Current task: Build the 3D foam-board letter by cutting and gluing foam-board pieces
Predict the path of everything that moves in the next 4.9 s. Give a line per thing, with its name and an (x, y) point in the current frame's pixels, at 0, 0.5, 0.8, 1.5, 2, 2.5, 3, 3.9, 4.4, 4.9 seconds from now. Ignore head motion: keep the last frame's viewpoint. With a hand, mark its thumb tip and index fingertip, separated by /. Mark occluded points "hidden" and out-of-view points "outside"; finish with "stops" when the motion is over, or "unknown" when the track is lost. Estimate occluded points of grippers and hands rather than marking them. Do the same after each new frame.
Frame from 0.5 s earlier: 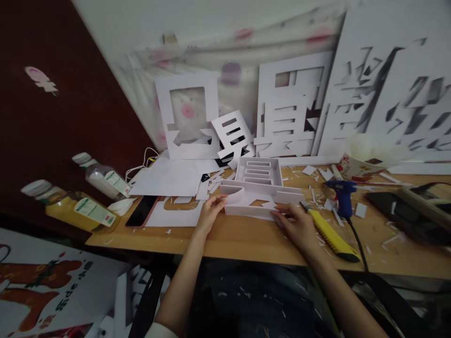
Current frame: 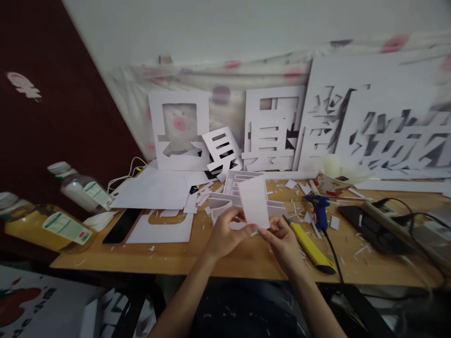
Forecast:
white rectangular foam-board strip: (254, 202) (258, 219) (240, 224) (236, 225) (236, 224) (236, 225) stops
left hand: (250, 221)/(248, 216) (246, 219)/(242, 216) (204, 205)/(210, 201) (213, 210)/(216, 205) (214, 211)/(215, 206) (216, 214)/(216, 206) stops
right hand: (260, 228)/(267, 226) (266, 220)/(268, 216) (252, 221)/(254, 222) (247, 223)/(249, 224) (246, 223)/(249, 223) (246, 224)/(248, 223) (246, 224)/(245, 224) (244, 225)/(243, 223) (245, 226)/(243, 224) (250, 227)/(247, 229)

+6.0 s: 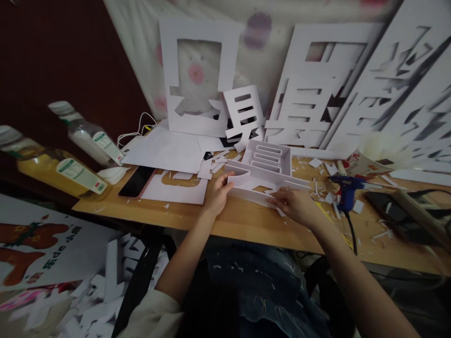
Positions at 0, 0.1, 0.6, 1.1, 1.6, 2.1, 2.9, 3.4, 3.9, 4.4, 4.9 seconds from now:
left hand: (234, 183)/(234, 174) (234, 183)/(234, 174) (231, 179)/(234, 174) (230, 178)/(234, 174) (228, 175)/(232, 174) (224, 173)/(227, 169) (235, 185)/(234, 173) stops

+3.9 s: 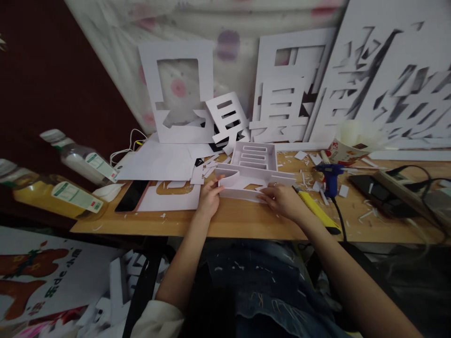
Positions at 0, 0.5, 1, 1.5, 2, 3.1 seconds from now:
left hand: (225, 186)/(223, 177) (225, 186)/(222, 177) (223, 186)/(221, 179) (224, 187)/(221, 179) (224, 186)/(221, 179) (215, 177)/(219, 175)

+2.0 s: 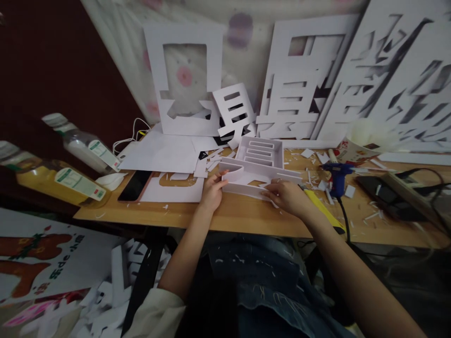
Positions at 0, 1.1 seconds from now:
left hand: (229, 181)/(226, 173) (220, 171)/(224, 169)

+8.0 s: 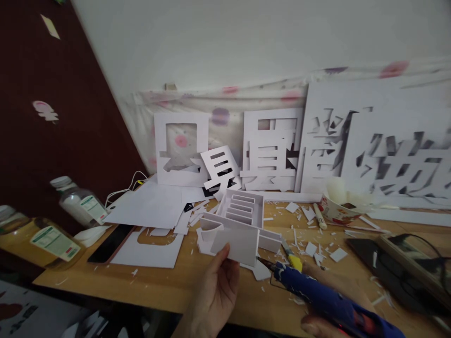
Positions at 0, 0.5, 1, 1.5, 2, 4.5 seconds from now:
white rectangular foam-board strip: (237, 244) (238, 248) (240, 252) (241, 256) (241, 259) (242, 269)
blue hot glue gun: hidden (332, 299) (334, 296) (336, 292) (334, 286) (322, 333)
left hand: (226, 249)/(226, 242) (227, 251)/(227, 244) (229, 253)/(229, 245) (230, 256)/(230, 248) (229, 256)/(231, 250) (236, 260)/(241, 258)

